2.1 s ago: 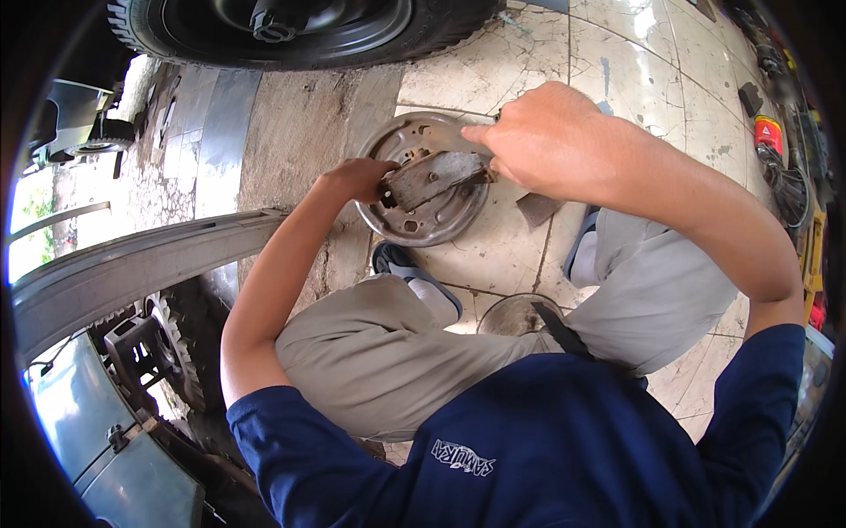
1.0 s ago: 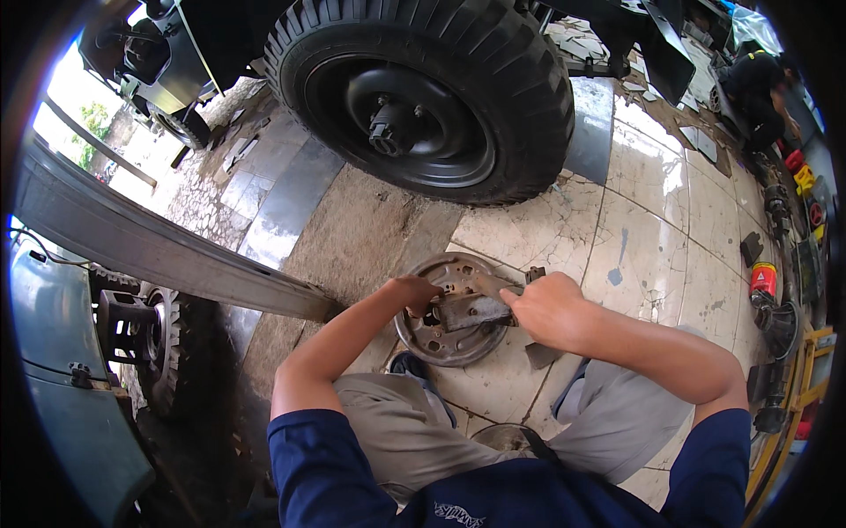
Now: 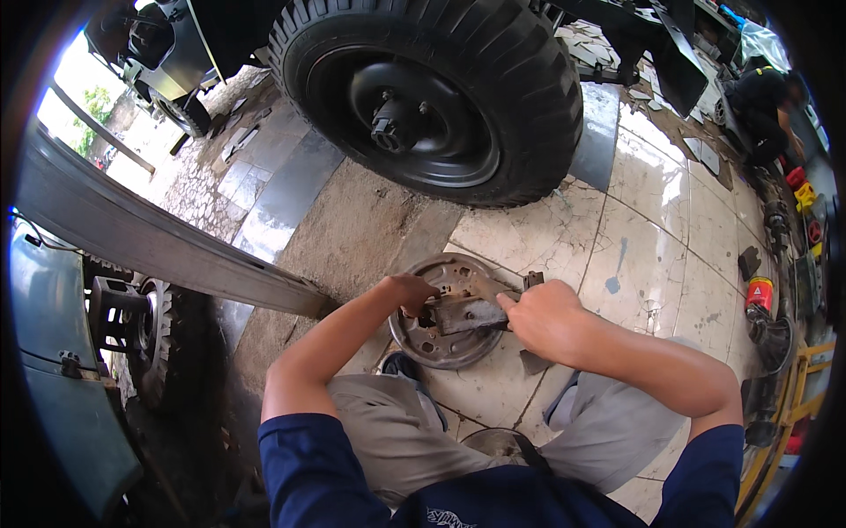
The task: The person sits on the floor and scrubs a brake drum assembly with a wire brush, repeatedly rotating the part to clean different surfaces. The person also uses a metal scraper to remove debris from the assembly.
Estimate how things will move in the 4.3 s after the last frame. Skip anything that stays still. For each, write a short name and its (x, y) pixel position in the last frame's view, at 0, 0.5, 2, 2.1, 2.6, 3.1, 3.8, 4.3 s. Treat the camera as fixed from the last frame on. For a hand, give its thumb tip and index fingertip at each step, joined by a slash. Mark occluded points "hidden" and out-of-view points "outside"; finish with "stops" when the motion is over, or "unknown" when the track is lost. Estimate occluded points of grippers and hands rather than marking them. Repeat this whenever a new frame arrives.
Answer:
wooden-handled wire brush: (497, 293) (495, 290) (492, 295) (494, 294) (494, 292) (496, 289) (497, 292) (526, 278)
right hand: (519, 326)/(505, 296) (523, 321)/(505, 294) (514, 339)/(507, 306) (515, 337)/(509, 304) (518, 338)/(508, 303) (521, 336)/(511, 302) (523, 336)/(515, 304) (550, 283)/(547, 250)

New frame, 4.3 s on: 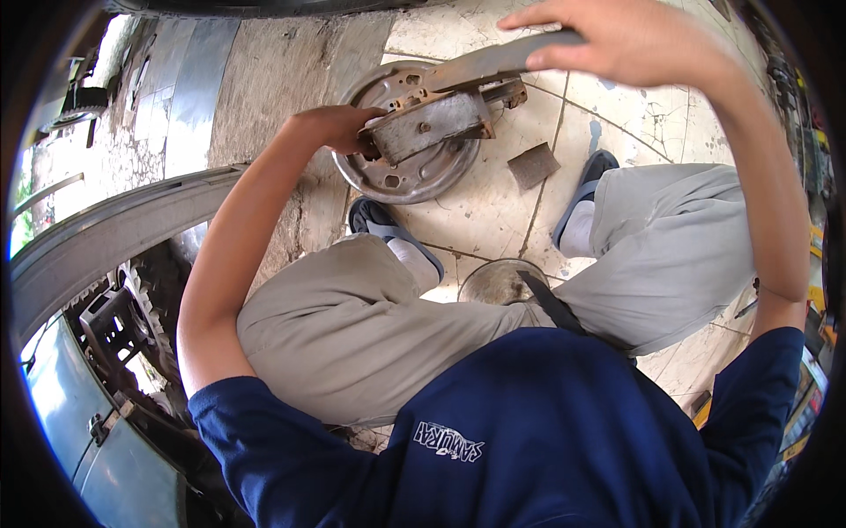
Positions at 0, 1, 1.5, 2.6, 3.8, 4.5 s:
rusty metal pedal and bracket assembly: (434, 123) (505, 89) (469, 102) (495, 81) (394, 107) (385, 142)
wooden-handled wire brush: (496, 62) (576, 30) (565, 63) (578, 46) (578, 46) (571, 44)
left hand: (368, 154)/(384, 117) (520, 95)/(492, 73) (493, 79)/(466, 60) (450, 64)/(437, 51) (353, 99)/(351, 111) (351, 147)/(347, 153)
right hand: (537, 58)/(520, 17) (594, 20)/(598, 18) (535, 17)/(543, 42) (557, 65)/(488, 67) (602, 42)/(599, 51) (565, 30)/(577, 22)

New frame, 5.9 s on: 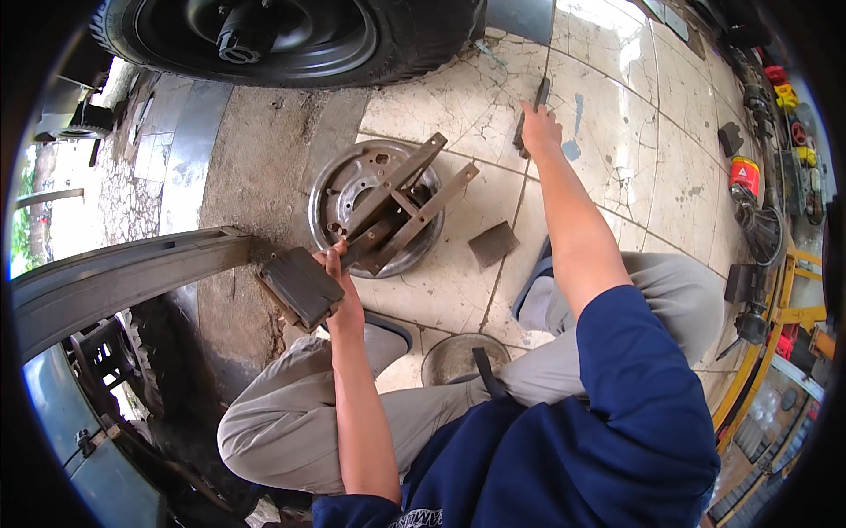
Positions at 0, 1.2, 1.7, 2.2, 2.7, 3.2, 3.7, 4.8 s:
rusty metal pedal and bracket assembly: (368, 238) (358, 237) (365, 220) (360, 228) stops
wooden-handled wire brush: (533, 116) (511, 133) (508, 138) (457, 141) (429, 180) (412, 182) (421, 187) (425, 191)
left hand: (330, 253)/(328, 262) (335, 270)/(325, 253) (332, 272)/(334, 229) (339, 274)/(348, 230) (344, 274)/(353, 228) (345, 273)/(358, 227) (339, 259)/(359, 229) (342, 255)/(361, 238)
right hand: (527, 118)/(523, 102) (505, 132)/(516, 129) (506, 149)/(511, 122) (473, 150)/(463, 120) (442, 187)/(430, 165) (422, 192)/(416, 172) (430, 194)/(423, 174) (441, 195)/(435, 168)

